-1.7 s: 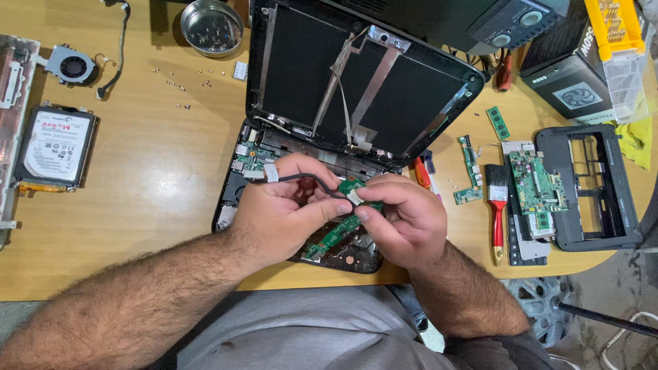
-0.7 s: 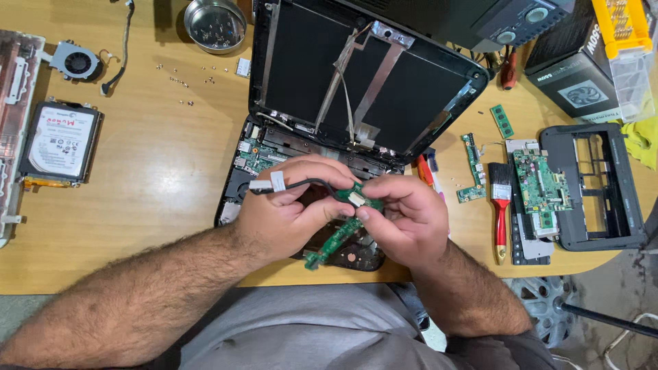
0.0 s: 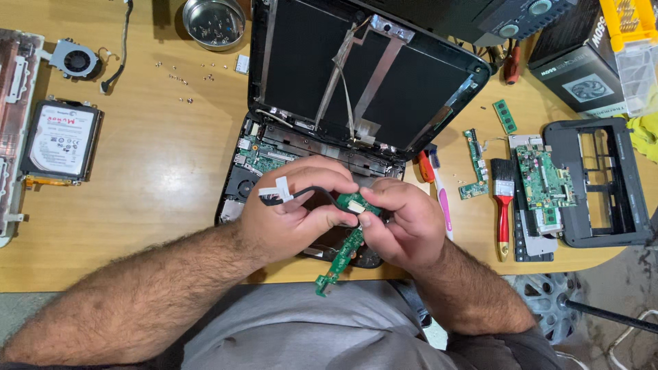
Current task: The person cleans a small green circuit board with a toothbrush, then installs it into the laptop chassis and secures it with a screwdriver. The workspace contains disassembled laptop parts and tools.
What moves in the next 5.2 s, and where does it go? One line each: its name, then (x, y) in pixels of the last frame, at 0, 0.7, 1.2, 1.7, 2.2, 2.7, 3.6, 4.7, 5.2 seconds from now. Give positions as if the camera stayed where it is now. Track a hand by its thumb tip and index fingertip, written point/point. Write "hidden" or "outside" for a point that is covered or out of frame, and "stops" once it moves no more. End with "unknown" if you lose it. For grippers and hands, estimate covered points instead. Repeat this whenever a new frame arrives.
green L-shaped circuit board: (353, 238) (361, 239) (355, 240) (353, 236) (358, 236) (360, 235) (356, 240) (350, 246) (348, 209)
black cable with white connectors and label: (306, 191) (299, 219) (315, 246) (318, 253) (317, 257) (302, 213) (361, 267) (363, 259) (293, 192)
left hand: (360, 211)/(356, 188) (344, 203)/(352, 204) (339, 207)/(341, 203) (336, 205)/(338, 193) (337, 200)/(344, 192) (347, 208)/(352, 187) (356, 218)/(369, 206) (354, 219)/(369, 208) (337, 192)/(336, 170)
right hand: (361, 213)/(363, 191) (362, 211)/(361, 193) (351, 209)/(347, 191) (352, 207)/(347, 187) (356, 203)/(349, 185) (365, 205)/(361, 188) (361, 213)/(361, 216) (362, 221)/(361, 219) (351, 212)/(353, 166)

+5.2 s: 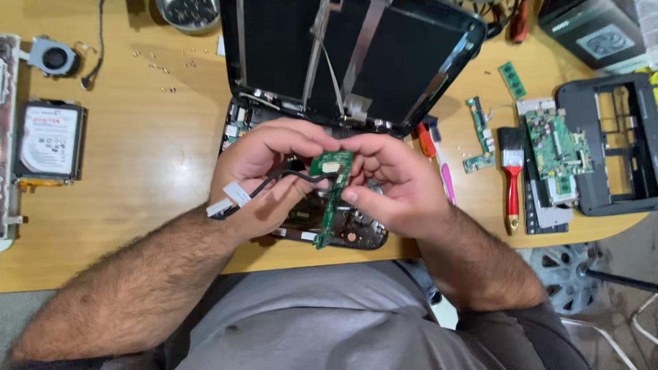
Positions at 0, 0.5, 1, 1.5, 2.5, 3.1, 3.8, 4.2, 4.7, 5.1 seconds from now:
green L-shaped circuit board: (336, 191) (403, 175) (410, 185) (406, 200) (401, 176) (423, 175) (419, 189) (418, 186) (424, 179) (440, 168)
black cable with white connectors and label: (271, 178) (322, 188) (352, 243) (343, 234) (338, 231) (372, 190) (341, 220) (337, 225) (346, 212) (375, 199)
left hand: (319, 175)/(316, 151) (337, 197)/(346, 158) (323, 235)/(345, 207) (354, 281)/(377, 228) (365, 240)/(372, 226) (360, 235)/(369, 196) (372, 241)/(377, 214) (370, 229)/(375, 221) (360, 232)/(381, 193) (351, 226)/(347, 212)
right hand: (343, 195)/(342, 146) (412, 177)/(421, 169) (419, 224)/(422, 227) (404, 250)/(406, 241) (369, 237)/(371, 211) (399, 217)/(410, 190) (374, 227)/(396, 222) (372, 218)/(379, 220) (381, 217)/(389, 208) (400, 212)/(420, 196)

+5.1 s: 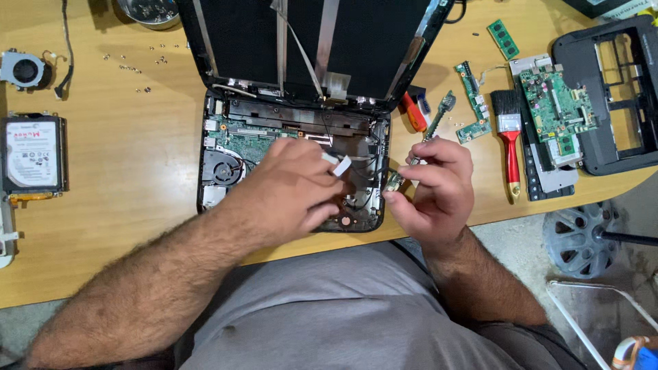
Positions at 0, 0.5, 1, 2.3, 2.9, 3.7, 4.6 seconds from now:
green L-shaped circuit board: (424, 140) (422, 139) (418, 136) (414, 155) (439, 164) (440, 167) (420, 161)
black cable with white connectors and label: (360, 179) (354, 172) (344, 164) (345, 157) (368, 143) (363, 150) (350, 153)
left hand: (339, 210)/(335, 196) (347, 226)/(332, 209) (345, 204)/(355, 195) (361, 201)/(362, 198) (375, 197)/(379, 191) (372, 200)/(378, 189) (369, 193)/(370, 184)
right hand: (386, 190)/(405, 171) (382, 190)/(402, 171) (376, 184)/(394, 167) (401, 178)/(419, 179) (415, 183)/(434, 193) (415, 191)/(432, 200) (411, 178)/(423, 176)

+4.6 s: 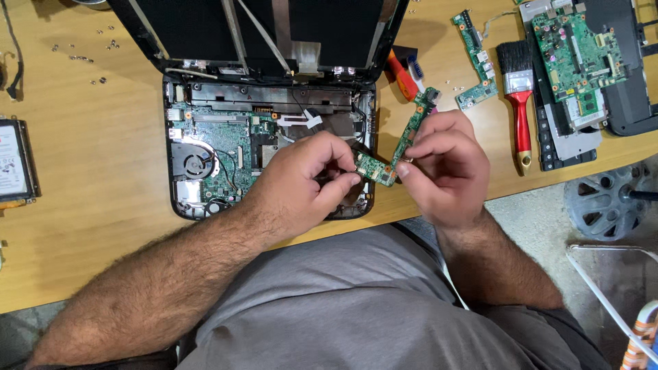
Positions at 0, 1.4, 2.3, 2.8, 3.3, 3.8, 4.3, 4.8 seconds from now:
green L-shaped circuit board: (407, 138) (423, 141) (408, 162) (398, 168) (406, 169) (413, 168) (429, 151) (391, 133)
black cable with white connectors and label: (327, 134) (332, 148) (306, 144) (303, 171) (307, 190) (315, 179) (324, 158) (302, 171)
left hand: (351, 178)/(352, 168) (358, 200)/(354, 178) (345, 180)/(347, 141) (345, 176)/(346, 159) (353, 197)/(350, 178) (348, 194)/(357, 162) (294, 149)/(306, 138) (267, 162)/(271, 157)
right hand: (398, 157)/(411, 155) (411, 172)/(432, 177) (386, 188)/(445, 193) (372, 178)/(446, 127) (370, 178)/(379, 157) (373, 175)/(390, 148) (386, 169)/(410, 131) (364, 172)/(398, 92)

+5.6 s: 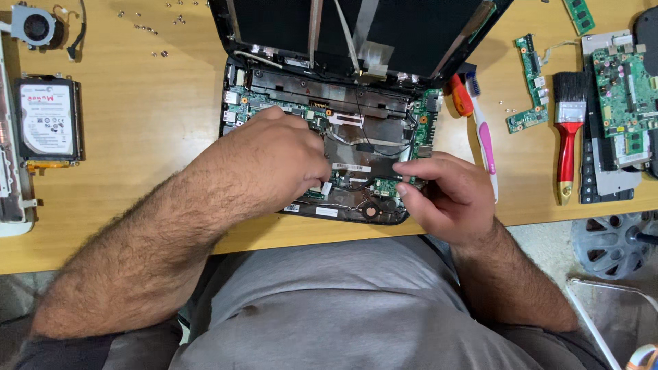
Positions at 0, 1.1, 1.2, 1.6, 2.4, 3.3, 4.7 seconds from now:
green L-shaped circuit board: (424, 144) (423, 144) (423, 144) (423, 143) (504, 135) (446, 149) (434, 138)
black cable with white connectors and label: (352, 184) (351, 182) (351, 182) (352, 181) (398, 149) (357, 157) (355, 147)
left hand: (316, 184)/(315, 181) (313, 188)/(315, 185) (313, 187)/(316, 186) (307, 197)/(319, 181) (344, 167)/(356, 156) (381, 169)/(387, 163) (360, 201)/(361, 204)
right hand: (398, 183)/(399, 168) (398, 183)/(398, 168) (398, 182)/(397, 169) (399, 184)/(402, 165) (459, 169)/(472, 160) (396, 193)/(408, 165) (396, 176)/(409, 155)

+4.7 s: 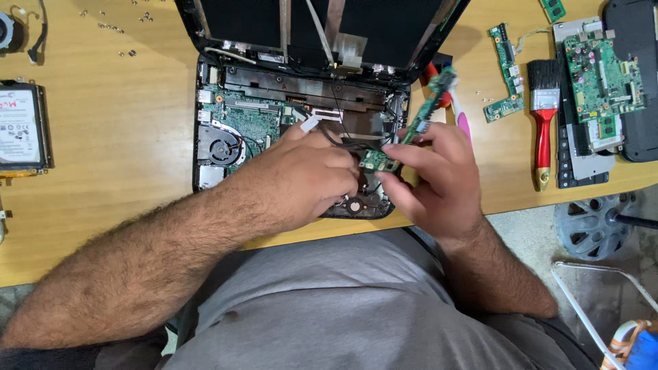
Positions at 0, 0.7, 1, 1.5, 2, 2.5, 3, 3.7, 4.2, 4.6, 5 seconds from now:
green L-shaped circuit board: (413, 129) (407, 116) (406, 116) (396, 134) (388, 141) (388, 148) (387, 143) (386, 147) (387, 145) (388, 144) (391, 137)
black cable with white connectors and label: (335, 142) (349, 141) (348, 143) (353, 159) (347, 167) (352, 168) hidden hidden hidden hidden hidden
left hand: (343, 196)/(344, 200) (342, 196)/(343, 189) (340, 197)/(356, 187) (342, 192)/(329, 191) (334, 199)/(332, 192) (345, 199)/(337, 186) (351, 194)/(347, 183) (353, 187)/(358, 172) (346, 192)/(356, 178) (351, 194)/(362, 178) (351, 191)/(366, 180)
right hand: (378, 169)/(389, 148) (357, 195)/(385, 140) (360, 199)/(384, 140) (363, 196)/(379, 152) (358, 191)/(365, 171) (371, 190)/(374, 174) (368, 192)/(373, 179) (378, 172)/(391, 146) (382, 165)/(394, 148) (384, 166)/(395, 142) (388, 165)/(384, 145)

